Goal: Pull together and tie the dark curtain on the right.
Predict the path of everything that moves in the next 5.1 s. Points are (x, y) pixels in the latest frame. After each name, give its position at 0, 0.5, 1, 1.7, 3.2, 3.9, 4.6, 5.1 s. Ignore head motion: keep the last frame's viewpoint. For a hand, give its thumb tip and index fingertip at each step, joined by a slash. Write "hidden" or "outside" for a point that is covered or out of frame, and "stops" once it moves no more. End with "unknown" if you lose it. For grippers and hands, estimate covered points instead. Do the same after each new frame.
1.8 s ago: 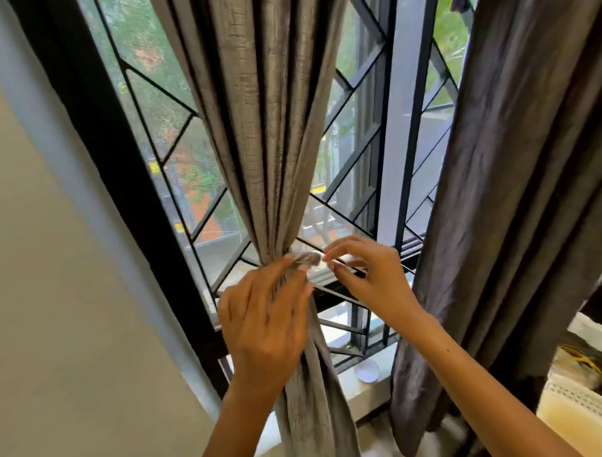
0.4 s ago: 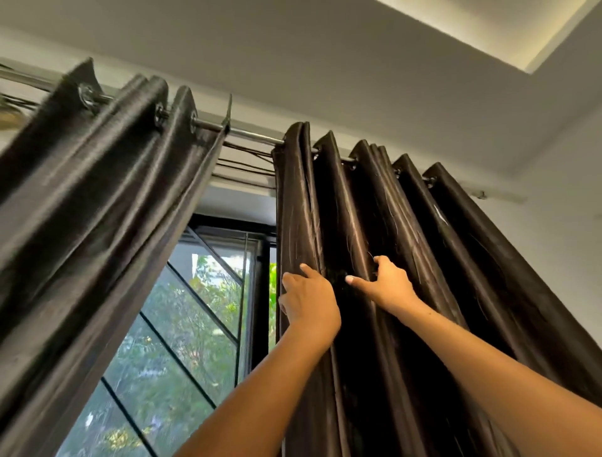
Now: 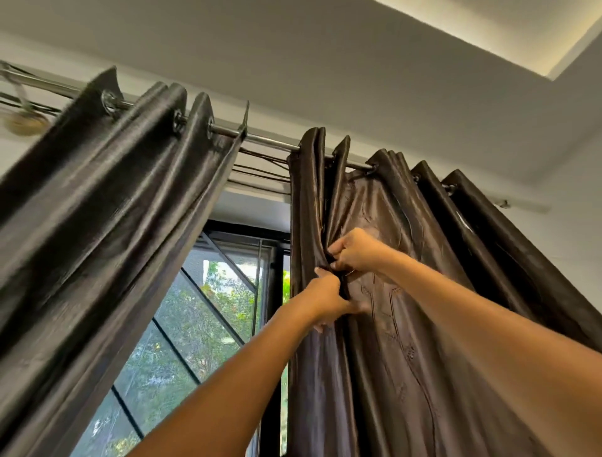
dark brown curtain: (353, 320) (339, 301) (325, 301) (318, 302) (352, 450) (332, 430) outside (321, 444)
left hand: (363, 309)/(321, 262) (298, 317)/(297, 266) (305, 325)/(313, 274) (308, 336)/(315, 278) outside (269, 453)/(263, 446) (248, 455)/(242, 441) (226, 452)/(221, 440)
right hand: (332, 261)/(325, 254) (369, 280)/(381, 269) (332, 278)/(326, 268) (327, 283)/(313, 235) outside outside outside/(300, 431) outside/(302, 452)

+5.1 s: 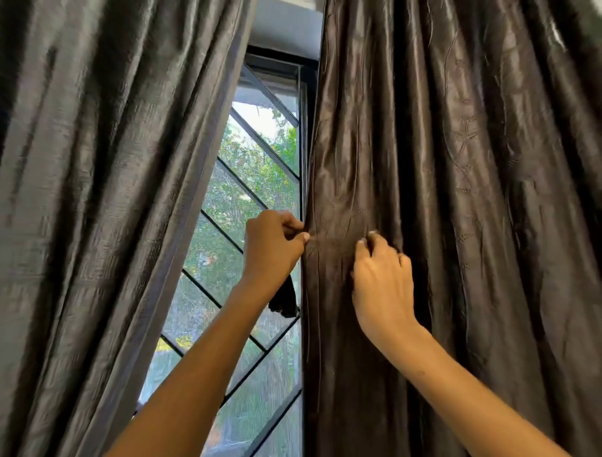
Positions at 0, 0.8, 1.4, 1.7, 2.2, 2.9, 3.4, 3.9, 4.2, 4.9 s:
dark brown curtain: (395, 217) (390, 208) (402, 192) (396, 193) (394, 193) (393, 191) (390, 196) (399, 191) (405, 187) (424, 183)
dark fabric tie-back strap: (284, 296) (268, 293) (283, 292) (272, 290) (269, 296) (264, 300) (275, 302) hidden hidden hidden
left hand: (307, 230)/(301, 224) (303, 221)/(297, 216) (315, 228)/(307, 219) (305, 230)/(299, 221) (295, 227)/(290, 219) (285, 224)/(283, 216) (291, 225)/(291, 217) (317, 222)/(321, 226) (313, 223)/(311, 216) (374, 263)/(376, 248)
right hand: (355, 266)/(363, 234) (328, 241)/(331, 240) (351, 225)/(363, 205) (337, 229)/(348, 217) (345, 245)/(345, 223) (312, 228)/(323, 213) (315, 247)/(328, 241) (319, 261)/(307, 242) (344, 257)/(336, 235) (356, 250)/(376, 232)

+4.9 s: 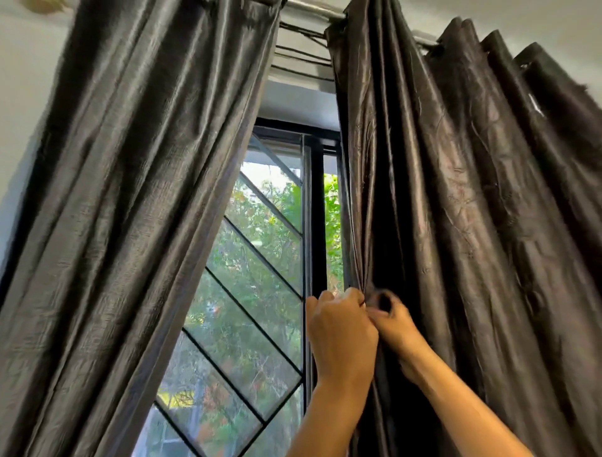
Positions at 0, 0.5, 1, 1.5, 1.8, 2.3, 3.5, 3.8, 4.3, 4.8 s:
dark brown curtain: (419, 245) (411, 251) (419, 261) (421, 258) (426, 263) (417, 268) (410, 268) (404, 269) (415, 274) (418, 269)
left hand: (373, 328)/(373, 313) (343, 300)/(344, 291) (364, 307)/(361, 314) (348, 316)/(350, 306) (359, 303)/(358, 299) (349, 307)/(349, 297) (335, 310)/(340, 300) (338, 309)/(345, 303) (357, 305)/(355, 301) (353, 306)/(351, 299)
right hand: (356, 311)/(377, 291) (357, 311)/(355, 312) (353, 349)/(339, 342) (387, 311)/(425, 283) (372, 331)/(365, 292) (382, 316)/(402, 289) (346, 316)/(365, 300) (352, 318)/(355, 295) (356, 342)/(354, 327) (368, 311)/(423, 277)

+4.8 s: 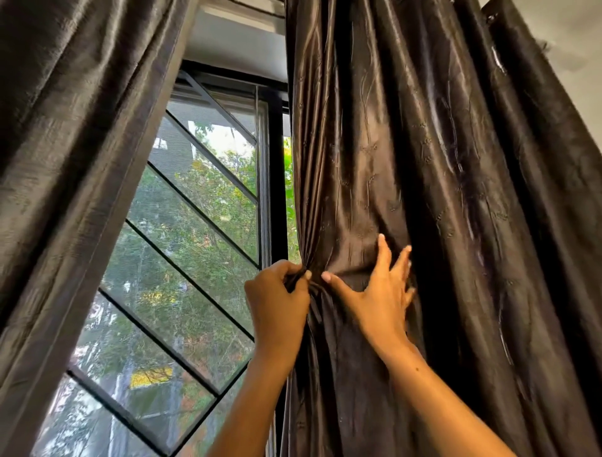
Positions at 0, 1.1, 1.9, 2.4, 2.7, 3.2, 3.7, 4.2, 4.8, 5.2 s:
dark brown curtain: (376, 226) (372, 225) (376, 230) (369, 234) (343, 229) (347, 227) (330, 219) (336, 215) (332, 214) (327, 207)
left hand: (307, 269)/(304, 262) (311, 266)/(305, 265) (314, 264)/(309, 267) (310, 267)/(307, 270) (319, 269)/(320, 272) (316, 264)/(314, 273) (329, 265)/(328, 273) (331, 266)/(325, 274) (332, 272)/(332, 279) (338, 270)/(331, 277)
right hand: (324, 274)/(383, 236) (335, 266)/(353, 264) (312, 321)/(306, 280) (339, 277)/(392, 261) (345, 287)/(342, 241) (312, 305)/(307, 277) (344, 307)/(329, 257) (340, 284)/(334, 267) (339, 294)/(340, 254) (328, 311)/(308, 281)

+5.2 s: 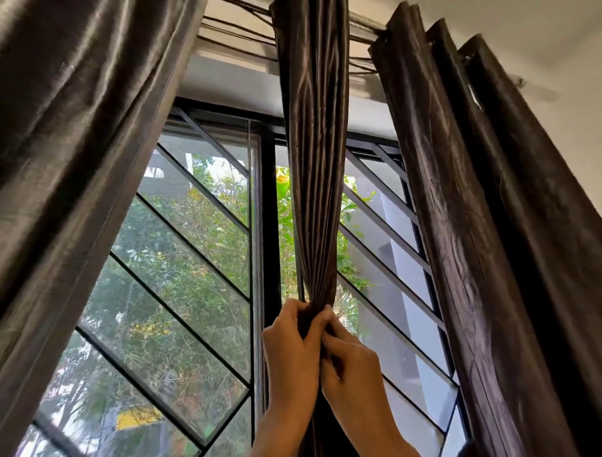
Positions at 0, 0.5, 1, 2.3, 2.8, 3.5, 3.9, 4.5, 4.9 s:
dark brown curtain: (316, 240) (322, 241) (321, 248) (319, 255) (321, 246) (324, 247) (325, 255) (329, 255) (327, 250)
dark fabric tie-back strap: hidden (300, 313) (300, 311) (369, 349) (321, 299) (327, 325) (341, 336) (359, 327) (351, 286)
left hand: (329, 306)/(322, 314) (327, 307)/(316, 313) (332, 303)/(312, 310) (323, 311)/(311, 312) (333, 318)/(311, 282) (316, 297)/(317, 296) (314, 309)/(324, 293) (334, 300)/(331, 303) (336, 292)/(327, 295)
right hand: (319, 350)/(298, 317) (340, 338)/(329, 311) (346, 327)/(343, 318) (356, 338)/(363, 354) (336, 316)/(319, 288) (314, 341)/(313, 298) (348, 350)/(322, 325) (360, 332)/(346, 313) (348, 288)/(353, 292)

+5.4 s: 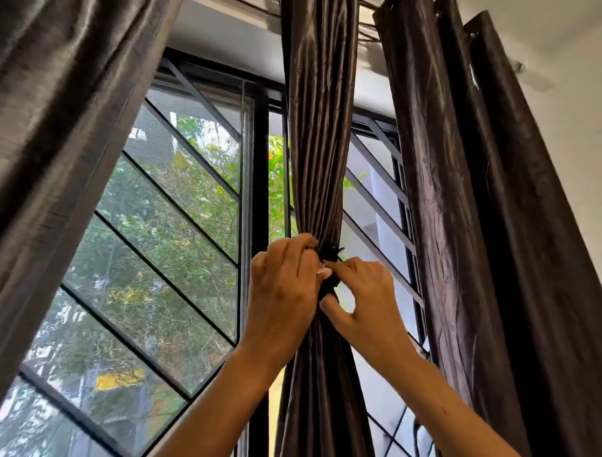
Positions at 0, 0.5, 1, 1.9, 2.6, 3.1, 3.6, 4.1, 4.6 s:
dark brown curtain: (318, 217) (329, 237) (331, 293) (335, 215) (338, 126) stops
dark brown curtain: (489, 226) (489, 226) (489, 226) (489, 226) (489, 226) (528, 156) (484, 160) (443, 145) (497, 141)
dark fabric tie-back strap: (329, 256) (339, 280) (328, 286) (357, 286) (357, 286) hidden hidden hidden hidden
left hand: (323, 263)/(313, 263) (323, 262)/(306, 266) (307, 265)/(290, 270) (343, 263)/(352, 240) (505, 191)/(469, 193) (474, 163)/(433, 133) (427, 148)/(410, 120) (402, 159)/(403, 128) (457, 156)/(451, 135)
right hand: (328, 289)/(317, 269) (336, 289)/(332, 269) (350, 292)/(362, 285) (401, 279)/(392, 271) (551, 222)/(540, 221) (483, 185)/(514, 168) (448, 161)/(440, 157) (433, 144)/(429, 130) (481, 157)/(466, 143)

